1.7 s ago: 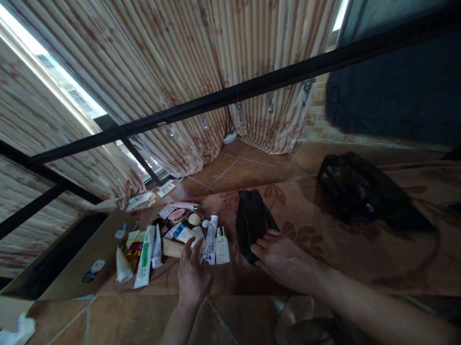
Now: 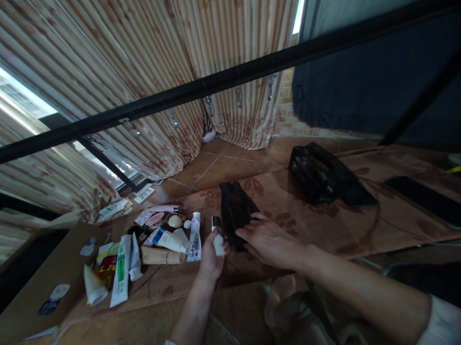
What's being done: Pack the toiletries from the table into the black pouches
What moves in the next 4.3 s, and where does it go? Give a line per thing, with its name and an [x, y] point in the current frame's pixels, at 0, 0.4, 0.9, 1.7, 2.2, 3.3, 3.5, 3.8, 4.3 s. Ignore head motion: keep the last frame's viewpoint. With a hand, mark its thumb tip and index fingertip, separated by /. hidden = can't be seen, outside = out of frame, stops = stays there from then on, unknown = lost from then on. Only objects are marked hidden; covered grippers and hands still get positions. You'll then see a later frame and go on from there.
left hand: [219, 231]/[221, 233] [209, 229]/[221, 228] [209, 229]/[220, 228] [216, 232]/[222, 230] [217, 234]/[222, 235] [217, 232]/[222, 230] [219, 232]/[225, 231] [212, 229]/[221, 225] [213, 229]/[224, 226]
right hand: [247, 245]/[240, 242] [251, 250]/[245, 245] [250, 253]/[244, 248] stops

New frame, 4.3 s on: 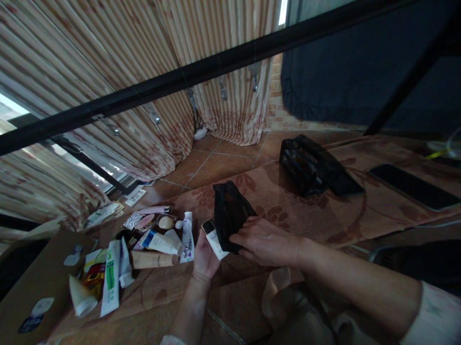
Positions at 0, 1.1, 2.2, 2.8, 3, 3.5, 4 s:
left hand: [205, 228]/[215, 224] [205, 228]/[217, 225] [206, 234]/[211, 236] [202, 232]/[210, 226] [201, 232]/[210, 223] stops
right hand: [240, 251]/[236, 246] [239, 252]/[233, 245] [236, 246]/[227, 237] [251, 232]/[241, 222] [261, 212]/[251, 207] [256, 216]/[251, 214] [253, 215]/[258, 220]

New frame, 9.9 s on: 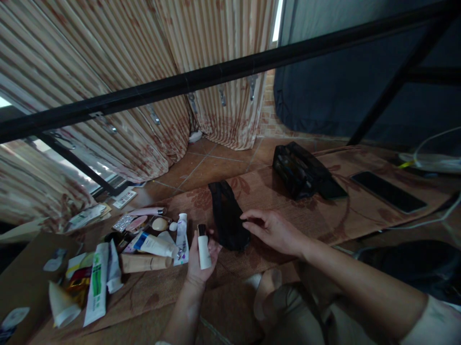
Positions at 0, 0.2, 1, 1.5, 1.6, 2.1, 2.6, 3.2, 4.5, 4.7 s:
white bottle with gold cap: [204, 248] [203, 248] [205, 244] [209, 243] [209, 243] [209, 244] [208, 245] [208, 246] [228, 201] [229, 200]
left hand: [200, 231]/[211, 233] [195, 232]/[209, 234] [200, 233]/[207, 231] [203, 231]/[211, 229] [205, 231]/[212, 229] [211, 240]/[211, 235] [207, 233]/[210, 231] [201, 231]/[209, 231] [224, 201]/[223, 201] [222, 197]/[225, 197]
right hand: [246, 225]/[240, 222] [246, 225]/[239, 223] [246, 225]/[239, 222] [246, 225]/[239, 222] [245, 225]/[239, 222] [245, 225]/[238, 222] [244, 225]/[237, 222] [241, 250]/[230, 240] [247, 243]/[237, 239] [247, 241]/[237, 238]

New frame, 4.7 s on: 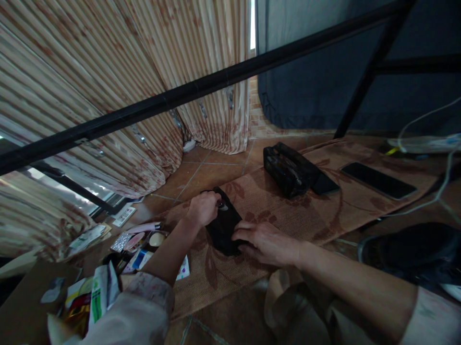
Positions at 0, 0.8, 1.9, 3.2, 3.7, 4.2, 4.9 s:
white bottle with gold cap: [223, 208] [223, 222] stops
round pink compact: [135, 240] [135, 240] [135, 240] hidden hidden [122, 240] [172, 234]
left hand: [216, 206]/[219, 205] [185, 257]/[181, 246] [175, 266]/[162, 256] unknown
right hand: [242, 248]/[233, 247] [240, 244]/[230, 242] [241, 238]/[231, 236] stops

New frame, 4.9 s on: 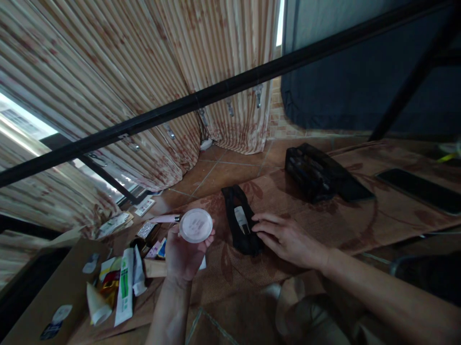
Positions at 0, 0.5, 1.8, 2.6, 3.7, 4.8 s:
round pink compact: [196, 225] [208, 229] [204, 276] outside [214, 225] [236, 214]
left hand: [184, 222]/[198, 212] [189, 228]/[198, 214] [181, 263]/[206, 244] outside/[158, 307] [196, 218]/[212, 214] [239, 216]/[235, 215]
right hand: [262, 234]/[253, 235] [263, 234]/[253, 234] [252, 329]/[223, 307] outside [261, 225]/[246, 220] [270, 235]/[259, 233]

